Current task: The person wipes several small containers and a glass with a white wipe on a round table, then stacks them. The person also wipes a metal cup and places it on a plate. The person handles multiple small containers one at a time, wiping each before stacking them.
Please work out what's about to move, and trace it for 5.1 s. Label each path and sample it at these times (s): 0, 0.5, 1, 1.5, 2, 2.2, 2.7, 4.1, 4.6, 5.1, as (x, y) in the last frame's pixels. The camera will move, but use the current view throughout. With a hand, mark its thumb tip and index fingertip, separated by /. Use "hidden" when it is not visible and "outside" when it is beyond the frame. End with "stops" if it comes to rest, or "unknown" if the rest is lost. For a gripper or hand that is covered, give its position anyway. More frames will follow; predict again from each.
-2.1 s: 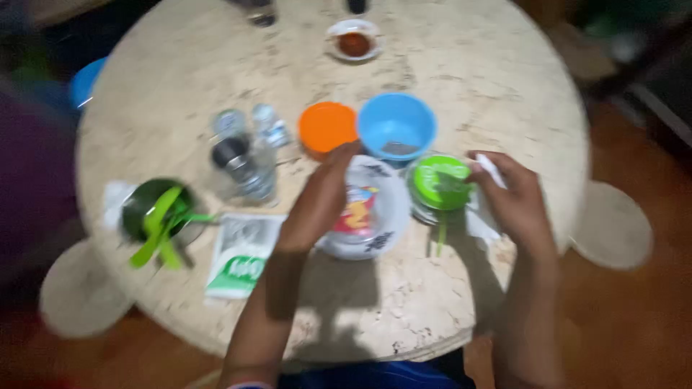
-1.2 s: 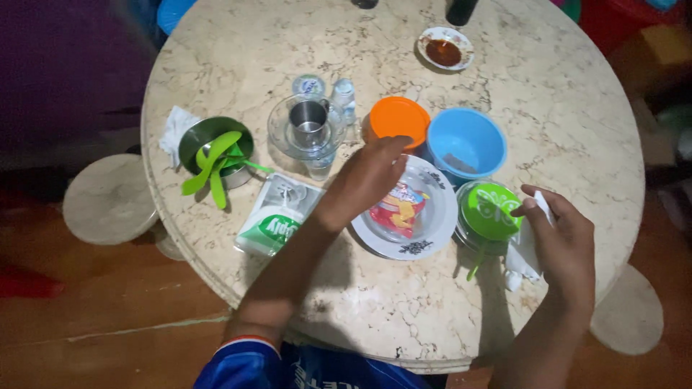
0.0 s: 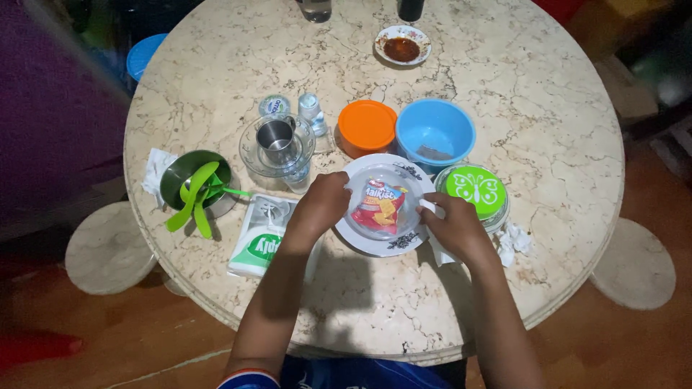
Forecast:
clear round container with cracker packet: (383, 204) (383, 204) (434, 129) (453, 111) stops
orange lidded container: (367, 129) (367, 129) (367, 129) (367, 129) (367, 129) (367, 129) (367, 129) (370, 122) (369, 103) (412, 78)
white wipe: (435, 225) (434, 225) (477, 165) (479, 146) (480, 150) (500, 128) (391, 172) (377, 169) (376, 163) (424, 155)
left hand: (346, 190)/(346, 185) (346, 188)/(347, 181) (380, 129)/(382, 118) (404, 120)/(405, 107) (403, 119)/(405, 107) (368, 110)/(367, 98) (350, 124)/(337, 117) (343, 121)/(339, 105) (338, 109)/(330, 90) (377, 69)/(374, 50)
right hand: (424, 208)/(421, 195) (424, 207)/(422, 193) (472, 141)/(474, 133) (480, 125)/(480, 121) (484, 127)/(487, 122) (498, 129)/(506, 114) (381, 153)/(385, 137) (369, 142)/(382, 134) (369, 129)/(386, 113) (433, 102)/(446, 80)

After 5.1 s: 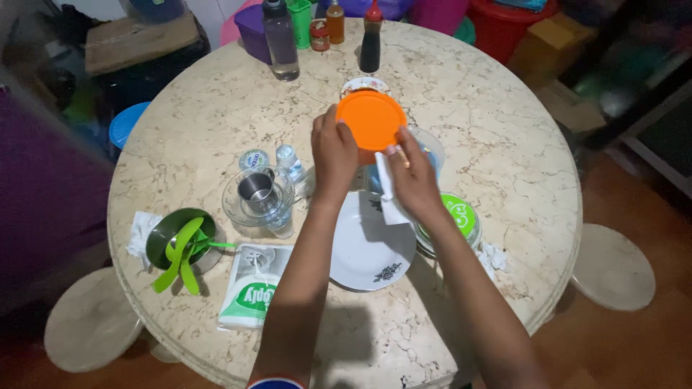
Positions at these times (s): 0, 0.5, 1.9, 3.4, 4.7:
orange lidded container: (370, 124) (414, 135) stops
green butterfly container: (456, 217) (456, 217) (456, 217) (459, 214) (377, 226)
white wipe: (389, 191) (439, 191) (359, 303) (496, 237) (402, 248)
left hand: (337, 121)/(334, 104) (386, 131)/(380, 118) (283, 207)/(290, 180) (473, 236)/(448, 199) (386, 256)/(363, 200)
right hand: (389, 145)/(399, 124) (449, 146)/(451, 132) (369, 295)/(352, 290) (509, 201)/(491, 209) (404, 225)/(397, 215)

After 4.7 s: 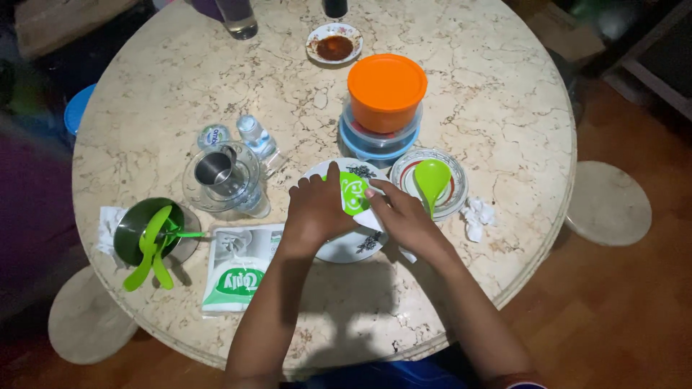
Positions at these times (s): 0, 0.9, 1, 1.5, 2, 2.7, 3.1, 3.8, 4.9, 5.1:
green butterfly container: (348, 194) (339, 204) (340, 204) (343, 205) (343, 204) (338, 212) stops
green plastic ladle: (431, 188) (431, 188) (431, 188) (415, 192) (418, 189) (414, 180) (381, 179) (316, 196) (284, 183) (284, 183)
small metal cup: (215, 172) (215, 172) (215, 172) (215, 172) (215, 172) (215, 172) (215, 172) (215, 172) (213, 162) (267, 163)
white wipe: (374, 216) (446, 206) (457, 211) (429, 210) (439, 204) (433, 205) (408, 207) (344, 217) (371, 207) (383, 200)
left hand: (360, 225)/(332, 168) (354, 228)/(320, 180) (356, 228)/(322, 181) (353, 231)/(324, 181) (352, 231)/(327, 180) (409, 215)/(411, 219) (379, 224)/(381, 227) (300, 225)/(306, 238) (228, 173)/(184, 148) (282, 178)/(239, 139)
right hand: (371, 192)/(367, 181) (445, 185)/(443, 184) (450, 193)/(450, 191) (417, 214)/(432, 200) (439, 188)/(440, 183) (429, 181)/(429, 190) (405, 179)/(392, 184) (329, 195)/(327, 200) (360, 184)/(356, 178) (379, 176)/(373, 172)

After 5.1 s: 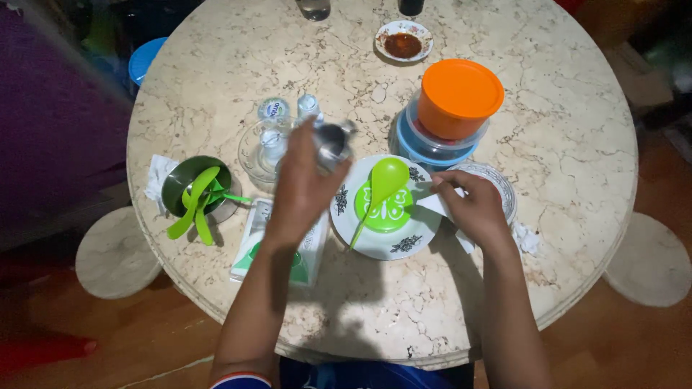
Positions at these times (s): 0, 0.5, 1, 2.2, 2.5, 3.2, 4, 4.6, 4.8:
small metal cup: (330, 145) (395, 171) (396, 168) (410, 166) (410, 166) (401, 166) (408, 166) stops
clear glass dish: (269, 151) (269, 151) (269, 151) (269, 151) (269, 151) (269, 151) (275, 149) (287, 155) (327, 128)
white wipe: (437, 205) (449, 207) (446, 206) (439, 204) (437, 202) (422, 194) (330, 188) (325, 179) (368, 159)
left hand: (350, 161)/(317, 116) (407, 189)/(395, 140) (404, 190)/(395, 140) (417, 184)/(410, 137) (419, 186)/(411, 137) (403, 187)/(392, 136) (231, 156)/(234, 147) (240, 151)/(246, 142) (281, 138)/(284, 126)
right hand: (438, 180)/(432, 175) (451, 179)/(444, 175) (447, 181)/(440, 177) (441, 180)/(441, 171) (437, 180)/(437, 169) (430, 175)/(429, 162) (323, 165)/(322, 150) (326, 158)/(322, 145) (376, 139)/(368, 127)

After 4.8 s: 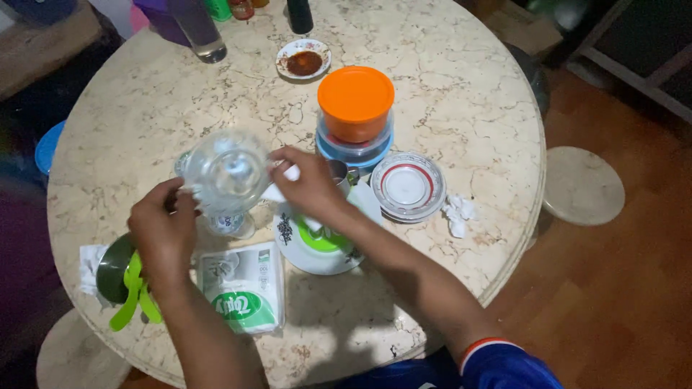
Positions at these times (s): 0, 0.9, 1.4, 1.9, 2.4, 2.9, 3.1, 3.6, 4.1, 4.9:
clear glass dish: (228, 171) (418, 172) (409, 180) (407, 179) (407, 180) (407, 180) (406, 180) (404, 181) (396, 185) (386, 193)
white wipe: (279, 187) (469, 181) (460, 188) (456, 190) (453, 192) (452, 193) (451, 193) (450, 198) (442, 201) (444, 194)
left hand: (183, 195)/(185, 182) (394, 191)/(388, 184) (396, 197)/(385, 199) (397, 203)/(382, 203) (393, 205)/(377, 201) (393, 205)/(379, 201) (394, 205)/(377, 200) (392, 210)/(373, 199) (384, 215)/(369, 197) (328, 222)/(345, 192)
right hand: (278, 168)/(269, 157) (460, 157)/(452, 150) (446, 174)/(440, 166) (447, 175)/(439, 169) (448, 175)/(438, 169) (446, 177)/(438, 172) (445, 179)/(436, 172) (444, 176)/(437, 168) (436, 176)/(431, 168) (444, 158)/(444, 154)

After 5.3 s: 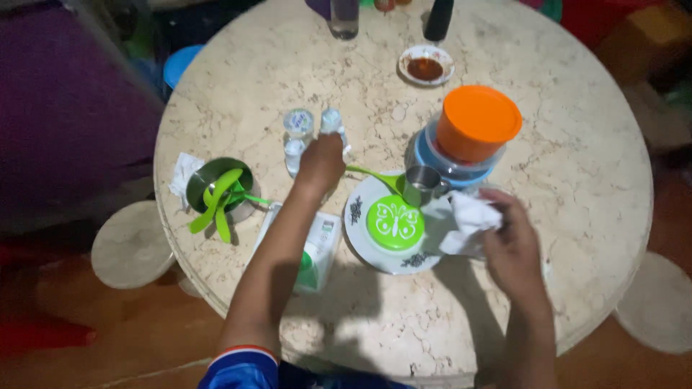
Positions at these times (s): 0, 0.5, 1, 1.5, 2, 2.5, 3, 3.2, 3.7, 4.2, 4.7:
small clear drinking glass: hidden hidden hidden (347, 143) (411, 166) (422, 144) (419, 151) (415, 141) (413, 162) (418, 178) (410, 158)
white wipe: (467, 223) (412, 218) (413, 225) (424, 222) (457, 145) (462, 126) (459, 123) (430, 153) (453, 163) (452, 145) (425, 168)
left hand: (333, 160)/(335, 151) (335, 161)/(336, 157) (336, 162)/(338, 156) (333, 154)/(339, 153) (421, 186)/(412, 130) (436, 163)/(415, 105) (421, 164)/(405, 114) (412, 162)/(404, 116) (415, 169)/(422, 128) (404, 163)/(430, 140) (403, 150)/(417, 130)
right hand: (492, 234)/(486, 193) (430, 217)/(418, 203) (425, 221)/(415, 209) (428, 215)/(441, 202) (471, 180)/(476, 159) (441, 198)/(450, 155) (440, 206)/(447, 164) (420, 223)/(425, 176) (423, 228)/(430, 191) (437, 213)/(446, 172) (415, 207)/(427, 181)

